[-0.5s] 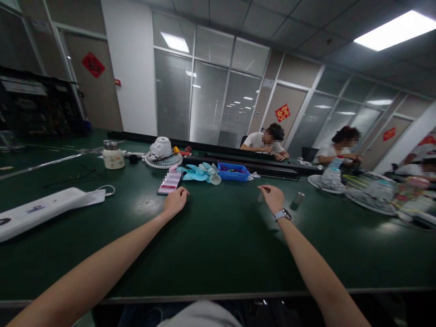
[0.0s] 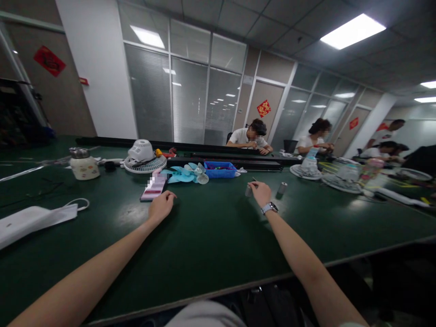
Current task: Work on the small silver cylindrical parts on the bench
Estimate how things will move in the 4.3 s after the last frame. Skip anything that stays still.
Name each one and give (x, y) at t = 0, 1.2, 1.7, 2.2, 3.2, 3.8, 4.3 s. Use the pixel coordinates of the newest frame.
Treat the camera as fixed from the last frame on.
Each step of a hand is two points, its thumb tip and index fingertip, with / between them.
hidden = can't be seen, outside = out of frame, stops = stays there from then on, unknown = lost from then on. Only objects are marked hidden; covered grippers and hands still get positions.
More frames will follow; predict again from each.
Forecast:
small silver cylinder: (249, 190) (249, 190) (249, 190) (216, 200) (200, 213) (255, 190) (253, 192)
tiny dark screw: hidden hidden hidden hidden (189, 192) (182, 198) (177, 202)
left hand: (172, 195)/(176, 197) (173, 196)/(175, 197) (173, 196)/(176, 198) (191, 197)/(190, 193) (188, 192)/(187, 192) (181, 200)/(180, 199) (172, 188)/(175, 194)
right hand: (251, 183)/(251, 184) (251, 181)/(250, 185) (248, 184)/(249, 184) (213, 202)/(214, 196) (195, 220)/(196, 209) (251, 188)/(254, 188) (191, 203)/(193, 196)

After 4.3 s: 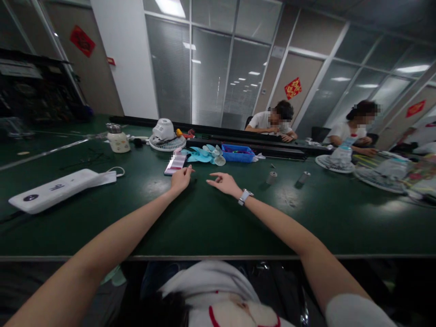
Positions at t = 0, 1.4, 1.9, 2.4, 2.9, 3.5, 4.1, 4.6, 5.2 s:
small silver cylinder: (271, 178) (271, 178) (258, 174) (216, 192) (217, 191) (269, 177) stops
tiny dark screw: (196, 180) (274, 171) (254, 171) (231, 172) (206, 173) (201, 177) (198, 181) hidden hidden
left hand: (191, 166)/(194, 172) (194, 168)/(197, 175) (197, 168)/(198, 173) (220, 189)/(219, 185) (206, 172)/(204, 172) (197, 171)/(195, 172) (189, 168)/(193, 170) stops
right hand: (208, 181)/(211, 176) (275, 172)/(276, 173) (250, 175)/(256, 172) (213, 196)/(215, 186) (212, 198)/(215, 188) (263, 176)/(269, 176) (196, 181)/(200, 177) (249, 167)/(248, 168) (270, 170)/(271, 170)

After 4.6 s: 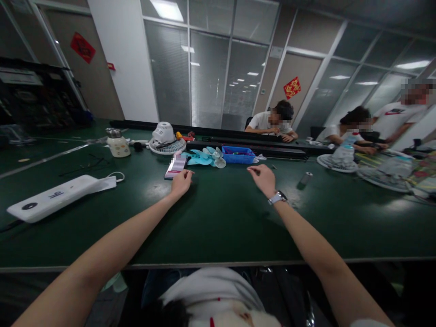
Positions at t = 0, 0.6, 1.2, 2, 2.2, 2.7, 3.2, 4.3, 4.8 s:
small silver cylinder: (268, 179) (268, 179) (268, 179) (213, 193) (214, 192) (222, 187) (263, 175) stops
tiny dark screw: hidden hidden hidden hidden hidden (203, 185) (198, 175) (266, 167) hidden
left hand: (191, 172)/(193, 174) (192, 172)/(195, 174) (192, 173)/(194, 175) (218, 189)/(217, 187) (217, 185)/(217, 186) (203, 183)/(200, 184) (196, 172)/(196, 176) stops
right hand: (249, 169)/(248, 169) (271, 171)/(272, 171) (268, 173)/(271, 174) (209, 198)/(211, 196) (209, 198)/(211, 194) (219, 191)/(220, 185) (257, 176)/(263, 174) (268, 167)/(267, 165) (264, 169)/(262, 166)

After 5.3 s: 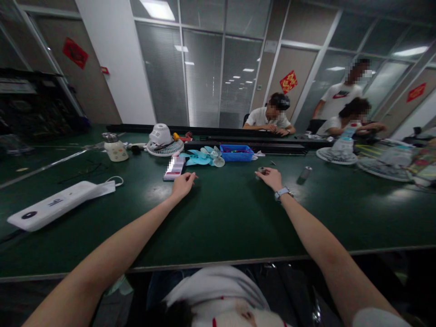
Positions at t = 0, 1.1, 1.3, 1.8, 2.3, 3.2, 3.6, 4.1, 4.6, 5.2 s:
small silver cylinder: (260, 173) (215, 191) (231, 178) (257, 173) (257, 173) (257, 173) (258, 173) (214, 192) (214, 194) (231, 179)
tiny dark screw: hidden (200, 181) (201, 182) (198, 182) (197, 185) hidden hidden hidden (212, 179) (197, 182)
left hand: (195, 173)/(196, 178) (199, 181)/(197, 181) (201, 181)/(198, 181) (189, 176)/(193, 177) (189, 177)/(191, 184) (189, 178)/(192, 185) (192, 177)/(193, 183) (215, 185)/(217, 185) (210, 179)/(210, 179) (197, 177)/(193, 174)
right hand: (256, 173)/(259, 170) (209, 199)/(210, 190) (227, 182)/(229, 176) (250, 170)/(260, 160) (196, 183)/(197, 182) (259, 167)/(260, 168) (254, 172)/(257, 172) (209, 199)/(211, 193) (209, 201)/(212, 193) (227, 184)/(230, 178)

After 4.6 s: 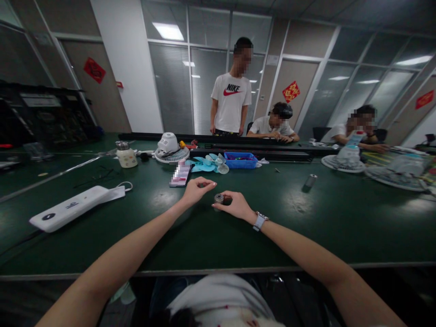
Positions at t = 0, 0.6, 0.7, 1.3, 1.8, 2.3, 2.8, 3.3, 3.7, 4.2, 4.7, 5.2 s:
small silver cylinder: (219, 200) (235, 185) (255, 178) (261, 180) (261, 180) (261, 180) (262, 179) (219, 199) (219, 199) (218, 198) (266, 178) (266, 179)
tiny dark screw: (217, 185) (202, 188) (202, 188) (202, 188) (227, 184) hidden hidden hidden hidden (205, 188) (202, 189) (202, 189)
left hand: (215, 185)/(215, 185) (202, 183)/(198, 180) (197, 180)/(196, 180) (193, 179)/(195, 181) (195, 180)/(197, 182) (197, 180)/(198, 183) (196, 180)/(198, 183) (221, 195)/(222, 192) (221, 194)/(222, 194) (205, 186)/(202, 188) (198, 178)/(201, 184) (194, 176)/(198, 185)
right hand: (214, 207)/(217, 199) (231, 190)/(234, 185) (249, 180)/(254, 178) (213, 185)/(215, 180) (227, 184)/(228, 183) (263, 174)/(264, 174) (258, 178)/(262, 173) (214, 204)/(214, 195) (214, 206)/(215, 197) (213, 206)/(214, 196) (262, 176)/(266, 174) (222, 184)/(224, 178)

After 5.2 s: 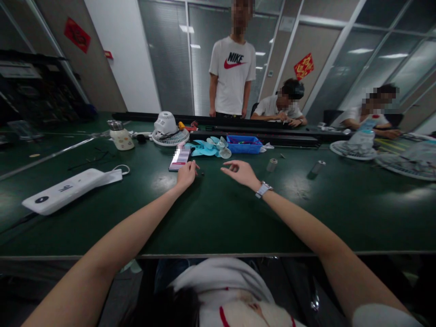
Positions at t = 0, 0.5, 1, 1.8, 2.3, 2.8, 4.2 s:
small silver cylinder: (272, 165) (272, 165) (272, 165) (272, 165) (232, 171) (219, 187) (273, 165)
tiny dark screw: (203, 174) (213, 173) hidden hidden hidden (223, 176) (205, 177)
left hand: (195, 161)/(199, 170) (196, 161)/(199, 170) (196, 161)/(200, 170) (197, 162)/(200, 171) (217, 172)/(216, 167) (220, 175)/(219, 174) (197, 165)/(198, 166)
right hand: (224, 169)/(226, 163) (214, 172)/(214, 172) (274, 158)/(273, 158) (270, 161)/(275, 159) (230, 176)/(230, 169) (215, 194)/(218, 185) (214, 173)/(215, 165)

